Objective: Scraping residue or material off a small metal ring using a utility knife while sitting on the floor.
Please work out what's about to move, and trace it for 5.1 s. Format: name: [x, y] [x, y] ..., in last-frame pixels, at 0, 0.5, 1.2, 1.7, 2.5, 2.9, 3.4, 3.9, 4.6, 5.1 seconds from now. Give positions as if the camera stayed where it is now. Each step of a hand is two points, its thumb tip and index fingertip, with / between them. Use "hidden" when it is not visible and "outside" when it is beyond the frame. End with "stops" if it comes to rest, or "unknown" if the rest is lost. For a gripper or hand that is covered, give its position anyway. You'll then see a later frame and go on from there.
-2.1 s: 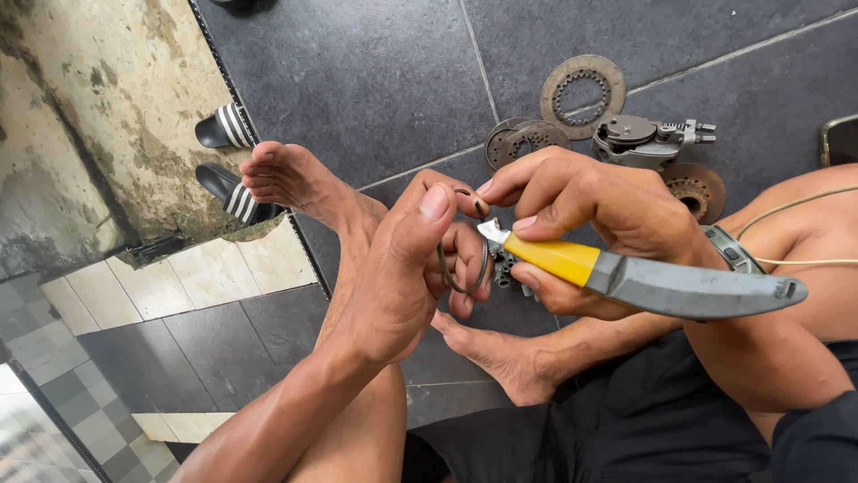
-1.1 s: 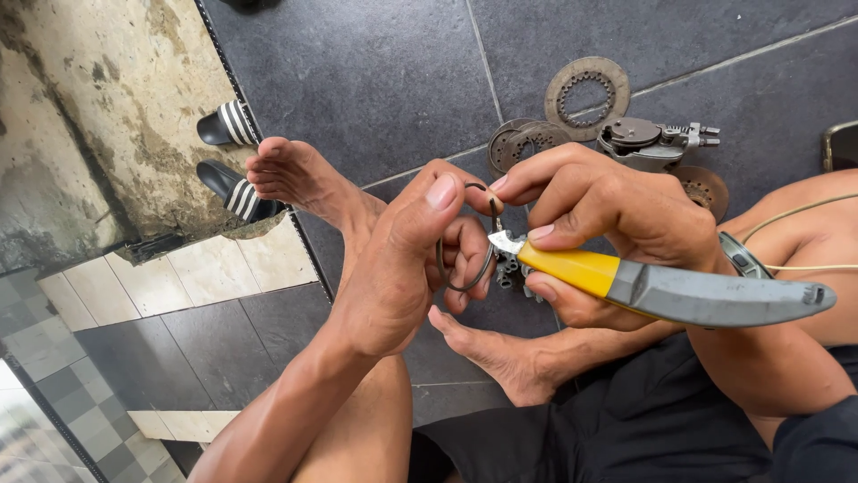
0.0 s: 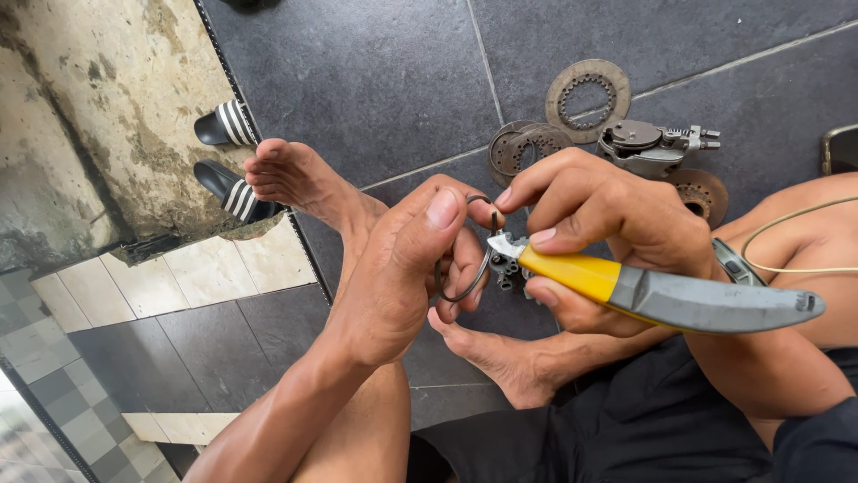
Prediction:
yellow and grey utility knife: [656, 293] [647, 303] [645, 301] [644, 298] [637, 305] [637, 309] [644, 297] [684, 220] [670, 226] [661, 244]
left hand: [442, 188]/[492, 220] [451, 193]/[490, 222] [445, 189]/[489, 220] [443, 187]/[487, 222] [453, 194]/[485, 221] [454, 193]/[485, 222] [455, 197]/[485, 224] [472, 216]/[490, 231] [451, 200]/[498, 238] [460, 204]/[499, 239]
right hand: [532, 289]/[550, 258] [530, 290]/[543, 263] [523, 281]/[542, 254] [522, 282]/[541, 258] [519, 281]/[537, 257] [518, 286]/[536, 262] [519, 279]/[539, 256] [583, 252]/[592, 207] [562, 240]/[573, 219] [554, 252]/[561, 229]

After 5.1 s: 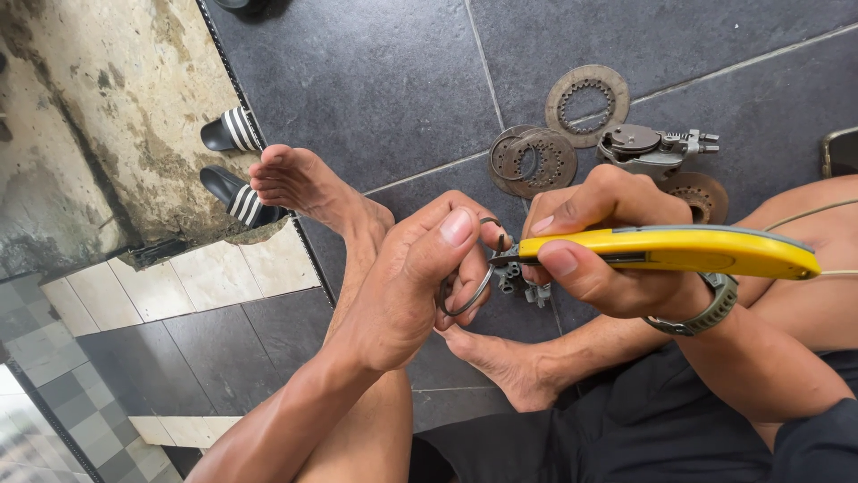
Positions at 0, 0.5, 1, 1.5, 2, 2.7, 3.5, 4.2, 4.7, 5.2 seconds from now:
yellow and grey utility knife: [657, 248] [661, 248] [652, 249] [661, 238] [651, 257] [652, 270] [657, 276] [655, 295] [661, 288] [653, 305]
thin metal ring: [471, 267] [472, 269] [468, 268] [467, 267] [476, 276] [497, 266] [500, 263] stops
left hand: [459, 209]/[498, 243] [465, 220]/[496, 240] [460, 218]/[494, 237] [457, 216]/[494, 238] [476, 238]/[494, 245] [501, 275]/[498, 247] [505, 281]/[498, 249] [508, 286]/[499, 249] stops
right hand: [551, 256]/[558, 233] [553, 253]/[562, 233] [547, 257]/[554, 238] [554, 246]/[566, 234] [551, 259]/[559, 242] [544, 270]/[551, 246] [543, 271]/[549, 246] [540, 285]/[548, 257] [538, 286]/[551, 261] [535, 290]/[546, 266]

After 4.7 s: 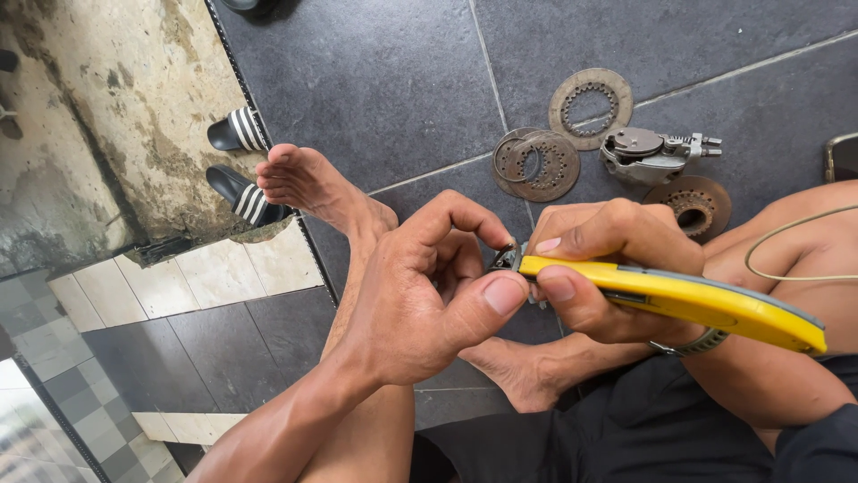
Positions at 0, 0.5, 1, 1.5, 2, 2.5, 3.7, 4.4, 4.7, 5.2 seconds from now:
yellow and grey utility knife: [665, 293] [657, 309] [665, 290] [660, 300] [667, 283] [666, 280] [652, 324] [652, 316] [645, 320] [639, 326]
left hand: [512, 289]/[503, 249] [515, 291]/[505, 251] [513, 290]/[505, 251] [515, 287]/[506, 250] [514, 288]/[506, 250] [511, 286]/[506, 250] [508, 279]/[500, 245] [504, 275]/[499, 242] stops
right hand: [542, 288]/[555, 264] [539, 292]/[550, 269] [545, 287]/[553, 261] [544, 288]/[550, 260] [550, 282]/[555, 255] [554, 273]/[561, 248] [532, 297]/[548, 274] [533, 286]/[549, 260] [533, 293]/[547, 268] [528, 295]/[546, 271]

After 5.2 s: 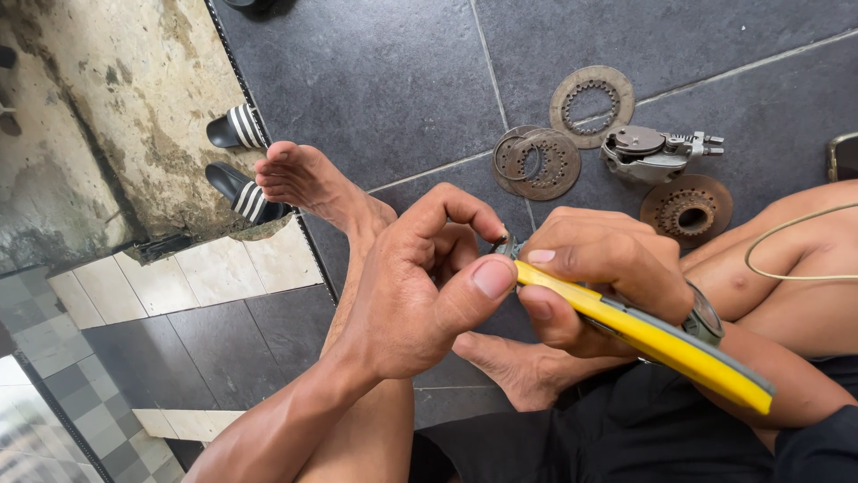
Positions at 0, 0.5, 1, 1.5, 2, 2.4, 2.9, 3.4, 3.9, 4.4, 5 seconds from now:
yellow and grey utility knife: [637, 327] [643, 330] [647, 316] [642, 305] [648, 298] [657, 288] [651, 300] [650, 308] [654, 316] [648, 315] [659, 309]
left hand: [502, 273]/[498, 240] [506, 273]/[499, 241] [500, 269]/[497, 237] [504, 273]/[501, 224] [508, 277]/[506, 223] [503, 275]/[503, 223] [503, 275]/[504, 222] [506, 283]/[510, 224] [509, 282]/[512, 222] [511, 286]/[513, 220] [514, 292]/[522, 210]
right hand: [526, 296]/[544, 272] [526, 293]/[546, 271] [530, 290]/[545, 264] [537, 282]/[554, 255] [537, 281]/[551, 253] [543, 271]/[560, 242] [535, 287]/[548, 258] [532, 288]/[547, 261] [530, 290]/[548, 265] [531, 289]/[545, 262] [538, 295]/[553, 269]

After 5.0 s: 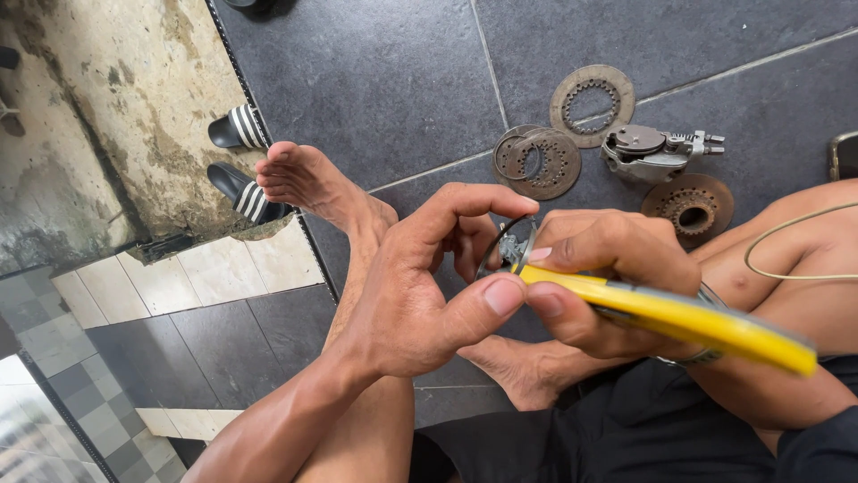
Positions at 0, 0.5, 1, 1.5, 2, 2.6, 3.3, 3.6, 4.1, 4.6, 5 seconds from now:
yellow and grey utility knife: [657, 307] [679, 294] [658, 289] [652, 293] [652, 294] [631, 335] [632, 339] [656, 282] [666, 267] [636, 321] [635, 323]
left hand: [512, 291]/[520, 210] [502, 310]/[531, 201] [507, 293]/[532, 198] [503, 289]/[531, 196] [497, 293]/[528, 196] [488, 323]/[515, 197] [488, 320]/[520, 208] [487, 320]/[524, 212] [485, 303]/[535, 212] [464, 302]/[525, 209] [463, 301]/[528, 217]
right hand: [537, 294]/[551, 268] [559, 287]/[569, 247] [540, 279]/[556, 241] [536, 284]/[549, 249] [545, 282]/[555, 247] [528, 315]/[554, 275] [519, 317]/[543, 285] [541, 296]/[555, 257] [547, 285]/[553, 238] [518, 287]/[540, 261] [522, 289]/[531, 268]

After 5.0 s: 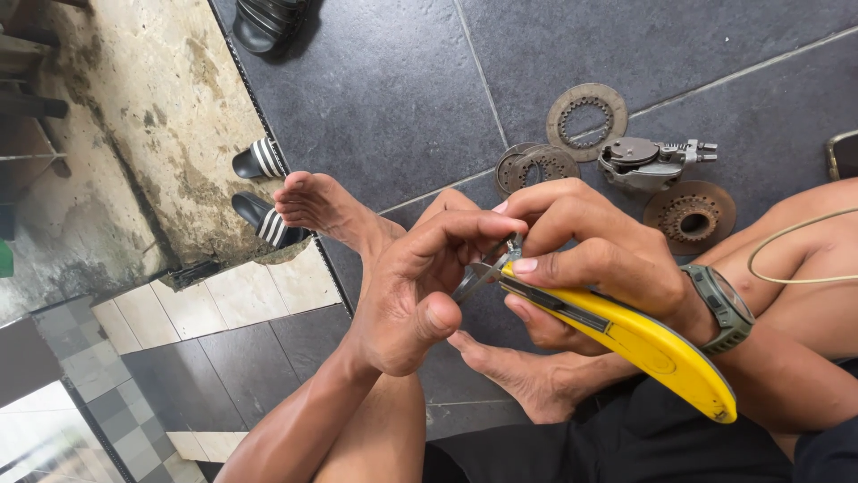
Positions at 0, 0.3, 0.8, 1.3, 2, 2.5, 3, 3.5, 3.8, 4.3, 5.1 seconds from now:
yellow and grey utility knife: [618, 326] [624, 328] [626, 327] [632, 329] [621, 333] [624, 334] [621, 335] [607, 333] [630, 341] [621, 344] [606, 337]
thin metal ring: [481, 270] [486, 272] [489, 274] [493, 273] [493, 273] [494, 274] [490, 275] [492, 273] [492, 283] stops
left hand: [447, 306]/[514, 230] [451, 310]/[517, 232] [458, 315]/[520, 232] [463, 315]/[524, 229] [466, 311]/[524, 229] [466, 315]/[522, 230] [458, 315]/[520, 232] [464, 318]/[519, 232] [454, 333]/[520, 235] [454, 330]/[518, 238] [462, 327]/[505, 236]
right hand: [514, 297]/[518, 277] [514, 304]/[520, 280] [517, 303]/[527, 278] [518, 301]/[532, 278] [513, 299]/[527, 280] [514, 300]/[528, 280] [513, 303]/[528, 281] [507, 306]/[523, 283] [516, 307]/[532, 285] stops

